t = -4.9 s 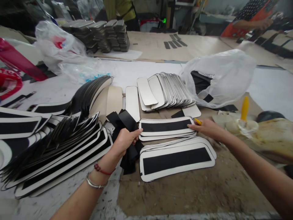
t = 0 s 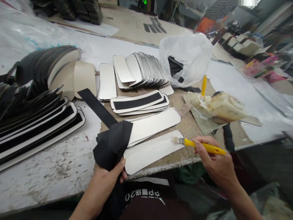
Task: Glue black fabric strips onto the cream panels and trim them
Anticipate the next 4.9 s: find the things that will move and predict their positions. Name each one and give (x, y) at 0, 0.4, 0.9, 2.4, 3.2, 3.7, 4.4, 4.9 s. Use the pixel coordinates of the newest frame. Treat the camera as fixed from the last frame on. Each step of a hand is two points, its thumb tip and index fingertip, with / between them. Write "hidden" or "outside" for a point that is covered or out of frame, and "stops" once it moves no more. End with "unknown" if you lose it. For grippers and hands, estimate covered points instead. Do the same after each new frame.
yellow-handled glue brush: (198, 145) (219, 151) (160, 148) (215, 167) (145, 151) (157, 152) (179, 134) (177, 133)
bunch of black fabric strips: (112, 147) (112, 148) (74, 184) (100, 166) (111, 156) (110, 153) (113, 152) (114, 150)
cream rounded panel: (154, 152) (157, 153) (139, 169) (155, 156) (157, 148) stops
black fabric strip: hidden hidden hidden (205, 189) (156, 164) (156, 160) (154, 150) (155, 150)
left hand: (127, 157)/(125, 168) (129, 157)/(126, 167) (93, 167)/(107, 164) (121, 167)/(122, 165) (127, 162)/(124, 178) (129, 160)/(125, 181) (132, 160)/(128, 182) (134, 159)/(130, 178)
right hand: (197, 143)/(195, 144) (215, 149)/(212, 147) (145, 152)/(148, 157) (186, 167)/(188, 170) (139, 155)/(145, 160) (153, 157)/(157, 160) (174, 135)/(178, 137) (174, 135)/(177, 137)

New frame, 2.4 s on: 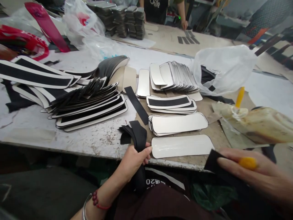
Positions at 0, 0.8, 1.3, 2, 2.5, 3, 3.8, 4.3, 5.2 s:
yellow-handled glue brush: (247, 163) (169, 144) (180, 148) (204, 138) (202, 138) (201, 138) (202, 138) (216, 137) (228, 161)
bunch of black fabric strips: (136, 142) (144, 138) (144, 135) (146, 135) (147, 134) (148, 134) (146, 136) (147, 135) (136, 141)
black fabric strip: (233, 180) (179, 157) (180, 153) (178, 145) (178, 145) (178, 145) (178, 145) (182, 143) (184, 149)
left hand: (153, 146)/(151, 147) (156, 146)/(153, 156) (157, 145)/(153, 159) (159, 146)/(156, 161) (161, 146)/(157, 159) (161, 145)/(157, 161) (159, 145)/(155, 162) (159, 146)/(155, 162) (151, 146)/(147, 145)
right hand: (214, 157)/(216, 164) (164, 145)/(169, 151) (176, 150)/(180, 154) (199, 138)/(202, 141) (198, 139)/(201, 142) (198, 139)/(201, 141) (197, 139)/(203, 142) (207, 135)/(213, 144) (211, 145)/(218, 157)

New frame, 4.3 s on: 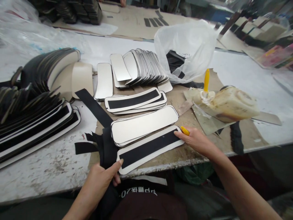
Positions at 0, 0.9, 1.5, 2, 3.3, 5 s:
yellow-handled glue brush: (185, 131) (195, 159) (184, 161) (189, 151) (186, 153) (188, 162)
bunch of black fabric strips: (106, 150) (89, 165) (79, 166) (85, 158) (83, 162) (72, 166)
cream rounded panel: (150, 149) (153, 156) (145, 157) (140, 153) (143, 153) (146, 156)
black fabric strip: (150, 148) (152, 155) (146, 155) (141, 151) (143, 151) (147, 155)
left hand: (124, 159)/(119, 181) (106, 167)/(109, 162) (96, 170)/(101, 159) (104, 161)/(104, 176) (104, 161)/(102, 157) (93, 165)/(94, 161)
right hand: (176, 131)/(183, 138) (178, 144)/(187, 154) (175, 140)/(181, 150) (172, 140)/(179, 147) (172, 142)/(177, 148) (177, 141)/(185, 152)

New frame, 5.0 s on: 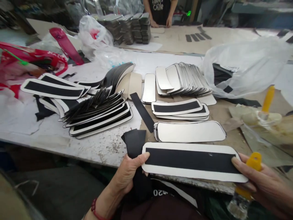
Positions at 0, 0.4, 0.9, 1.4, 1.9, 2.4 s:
yellow-handled glue brush: (246, 185) (240, 181) (241, 142) (223, 98) (209, 123) (222, 131)
bunch of black fabric strips: (135, 148) (135, 146) (139, 129) (137, 105) (145, 125) (145, 125)
cream rounded panel: (192, 161) (187, 157) (182, 128) (175, 105) stops
black fabric strip: (191, 161) (187, 156) (182, 128) (175, 105) stops
cream rounded panel: (191, 132) (191, 132) (191, 132) (191, 132) (185, 132) (184, 133)
left hand: (150, 153)/(146, 150) (148, 149)/(145, 155) (149, 118)/(148, 123) (146, 101)/(146, 106) (160, 130)/(157, 130) (160, 131)/(156, 136)
right hand: (232, 158)/(239, 173) (229, 155)/(236, 169) (224, 123)/(231, 138) (215, 99)/(221, 105) (223, 111)/(204, 119) (218, 127)/(217, 129)

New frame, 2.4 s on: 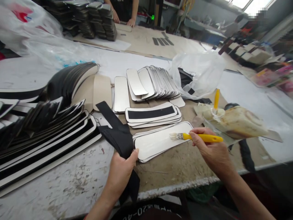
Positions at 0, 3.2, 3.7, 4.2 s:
yellow-handled glue brush: (196, 137) hidden hidden (204, 143)
bunch of black fabric strips: (121, 144) hidden hidden (117, 159)
cream rounded panel: (164, 141) (178, 126) stops

